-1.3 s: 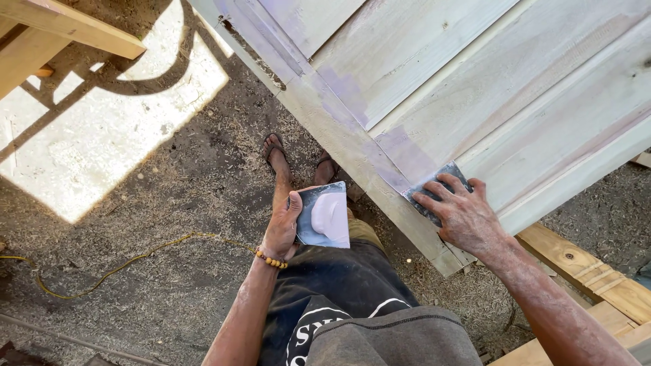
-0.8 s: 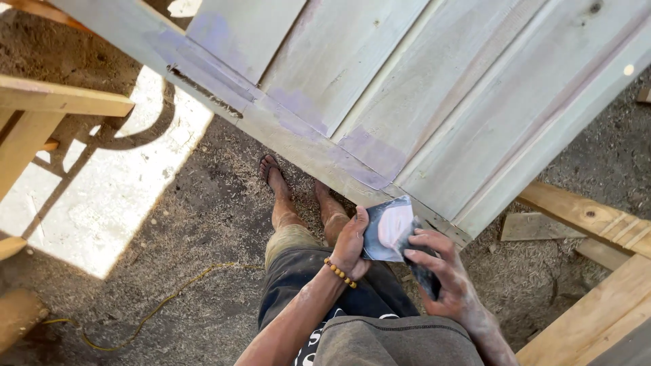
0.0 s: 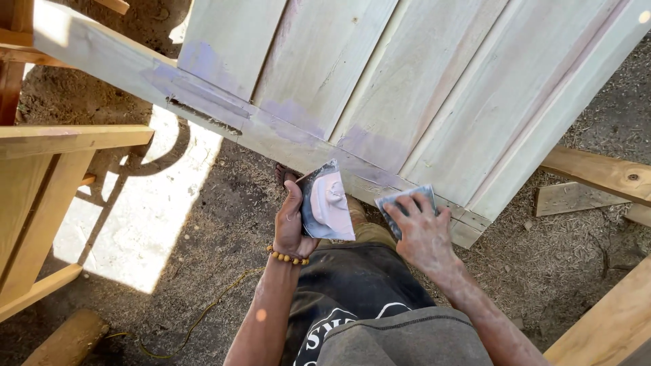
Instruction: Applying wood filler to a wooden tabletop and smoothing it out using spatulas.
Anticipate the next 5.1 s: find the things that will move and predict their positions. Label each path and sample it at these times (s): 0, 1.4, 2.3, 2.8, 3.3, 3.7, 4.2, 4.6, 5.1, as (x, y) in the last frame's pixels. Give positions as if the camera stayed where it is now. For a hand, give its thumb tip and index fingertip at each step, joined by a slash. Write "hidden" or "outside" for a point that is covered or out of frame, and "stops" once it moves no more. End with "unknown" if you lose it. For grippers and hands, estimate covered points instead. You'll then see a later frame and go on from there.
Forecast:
wide metal spatula with a blob of lilac filler: (325, 203) (187, 146) (169, 144) (179, 144) (191, 146) (183, 146) (186, 146) (188, 143) (190, 141)
dark blue-gray metal spatula: (407, 210) (309, 194) (278, 172) (319, 183) (355, 192) (324, 204) (362, 212) (383, 217) (392, 225)
left hand: (288, 179)/(319, 166) (169, 111)/(205, 132) (149, 110)/(191, 110) (158, 114)/(194, 115) (168, 116)/(202, 118) (169, 112)/(199, 109) stops
right hand: (406, 234)/(391, 201) (290, 223)/(292, 182) (260, 195)/(268, 156) (301, 204)/(307, 169) (337, 212)/(351, 180) (313, 222)/(321, 190) (347, 237)/(354, 198) (370, 244)/(379, 207) (379, 244)/(390, 213)

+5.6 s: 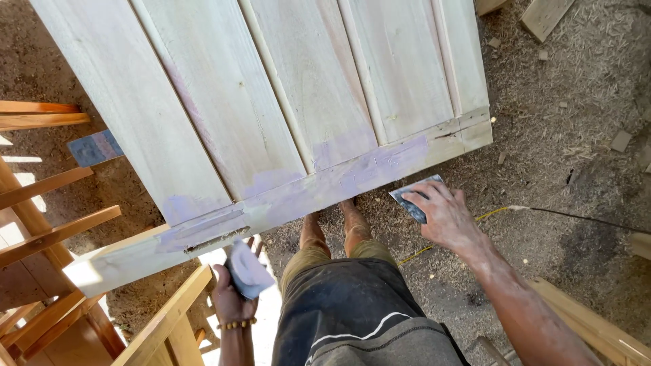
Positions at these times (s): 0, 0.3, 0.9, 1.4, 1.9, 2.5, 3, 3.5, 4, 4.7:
wide metal spatula with a blob of lilac filler: (248, 269) (355, 227) (379, 224) (500, 196) (509, 204) (483, 209) (512, 208) (453, 183) (443, 205) (336, 247)
dark blue-gray metal spatula: (418, 197) (425, 231) (523, 164) (493, 141) (506, 161) (484, 157) (527, 149) (504, 193) (484, 187) (438, 166)
left hand: (214, 260)/(236, 240) (308, 216)/(329, 209) (343, 205)/(365, 208) (472, 172)/(486, 163) (510, 192)/(493, 185) (474, 191)/(472, 177) (472, 172)/(501, 173) (412, 177)/(434, 164) (412, 178)/(420, 180) (302, 236)/(328, 216)
right hand: (426, 225)/(405, 193) (431, 247)/(422, 221) (537, 179)/(527, 144) (544, 127)/(508, 119) (531, 134)/(525, 130) (605, 58)/(621, 51) (571, 164)/(514, 148) (507, 200)/(511, 179) (513, 211)/(476, 197) (451, 189)/(424, 164)

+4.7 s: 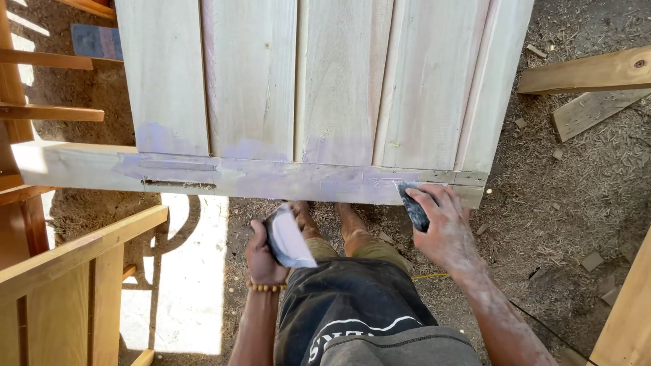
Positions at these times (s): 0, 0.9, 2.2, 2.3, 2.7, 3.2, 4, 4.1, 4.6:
wide metal spatula with a blob of lilac filler: (288, 238) (269, 220) (270, 221) (279, 224) (389, 214) (337, 197) (306, 229) (307, 233) (300, 240)
dark blue-gray metal spatula: (416, 203) (422, 191) (441, 213) (439, 210) (422, 243) (424, 169) (402, 145) (393, 142) (389, 149)
left hand: (260, 214)/(293, 205) (253, 205)/(272, 189) (251, 209)/(269, 190) (255, 217)/(277, 197) (348, 196)/(375, 193) (296, 181)/(329, 173) (265, 224)/(295, 209) (265, 230)/(291, 212) (255, 239)/(251, 209)
right hand: (418, 231)/(404, 197) (426, 216)/(415, 181) (441, 238)/(434, 203) (442, 238)/(433, 203) (425, 251)/(410, 225) (425, 200)/(413, 162) (417, 169)/(385, 158) (411, 168)/(383, 160) (404, 165)/(378, 162)

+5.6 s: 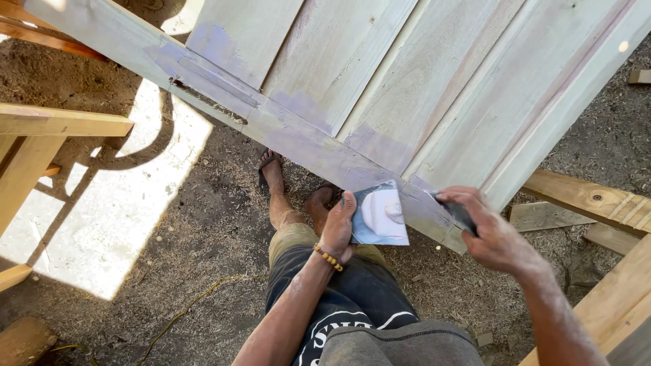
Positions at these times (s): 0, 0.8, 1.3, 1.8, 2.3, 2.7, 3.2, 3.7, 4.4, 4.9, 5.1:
wide metal spatula with a blob of lilac filler: (378, 215) (340, 208) (285, 171) (288, 174) (300, 190) (306, 187) (302, 189) (351, 241) (443, 257) (341, 225) (336, 199)
dark blue-gray metal spatula: (457, 212) (410, 256) (411, 214) (399, 212) (449, 246) (442, 246) (464, 243) (463, 277) (466, 281) (483, 242) (483, 236)
left hand: (347, 190)/(370, 195) (328, 179)/(342, 195) (261, 153)/(288, 147) (263, 149)/(290, 146) (286, 158)/(307, 155) (292, 161)/(313, 159) (292, 162)/(313, 160) (342, 202)/(352, 215) (448, 220)/(448, 232) (333, 192)/(352, 194) (325, 178)/(344, 173)
right hand: (466, 234)/(436, 206) (400, 294)/(387, 252) (386, 238)/(403, 203) (380, 238)/(391, 205) (428, 265)/(445, 234) (426, 270)/(439, 239) (446, 266)/(459, 238) (451, 289)/(467, 261) (457, 317)/(457, 273) (463, 267)/(479, 233) (462, 263)/(476, 230)

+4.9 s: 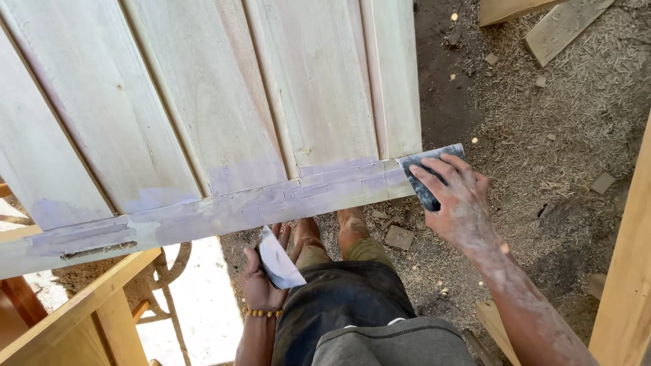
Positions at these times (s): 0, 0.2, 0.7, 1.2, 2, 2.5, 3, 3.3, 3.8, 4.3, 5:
wide metal spatula with a blob of lilac filler: (279, 260) (261, 240) (266, 244) (264, 246) (269, 242) (270, 239) (372, 236) (386, 234) (283, 242) (275, 249) (289, 212)
dark blue-gray metal spatula: (429, 174) (426, 167) (427, 179) (425, 178) (419, 184) (424, 173) (445, 238) (430, 259) (418, 146) (421, 142) (364, 190)
left hand: (245, 243)/(274, 222) (232, 236)/(254, 211) (231, 235)/(256, 213) (232, 236)/(253, 214) (234, 232)/(257, 212) (234, 235)/(259, 216) (334, 215)/(352, 220) (350, 202)/(380, 203) (244, 226)/(277, 214) (237, 236)/(269, 226) (242, 206)/(272, 196)
right hand: (429, 211)/(414, 171) (426, 208)/(411, 169) (428, 211)/(412, 176) (424, 216)/(408, 179) (421, 214)/(403, 179) (424, 214)/(404, 176) (443, 251)/(436, 226) (430, 272)/(420, 251) (420, 160)/(421, 137) (421, 152)/(426, 123) (404, 223)/(337, 214)

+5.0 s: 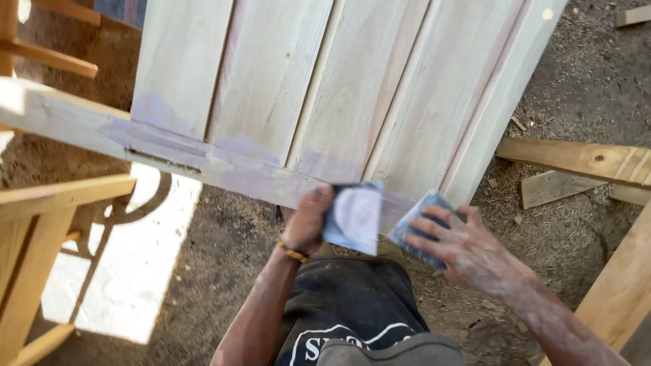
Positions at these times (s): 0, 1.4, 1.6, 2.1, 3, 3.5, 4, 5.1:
wide metal spatula with a blob of lilac filler: (353, 217) (480, 265) (481, 239) (417, 308) (383, 247) (377, 215) (389, 70) (370, 6)
dark blue-gray metal spatula: (424, 229) (511, 231) (517, 194) (343, 158) (309, 89) (318, 68) outside outside
left hand: (322, 193)/(340, 198) (434, 289)/(442, 252) (434, 257)/(442, 225) (404, 353)/(384, 310) (368, 288)/(365, 254) (350, 250)/(349, 214) (340, 107)/(349, 72) (338, 43)/(340, 24)
right hand: (441, 268)/(398, 236) (555, 225)/(508, 252) (556, 192)/(508, 223) (376, 150)/(340, 160) (335, 78)/(300, 86) (349, 52)/(307, 66) outside/(423, 21) outside

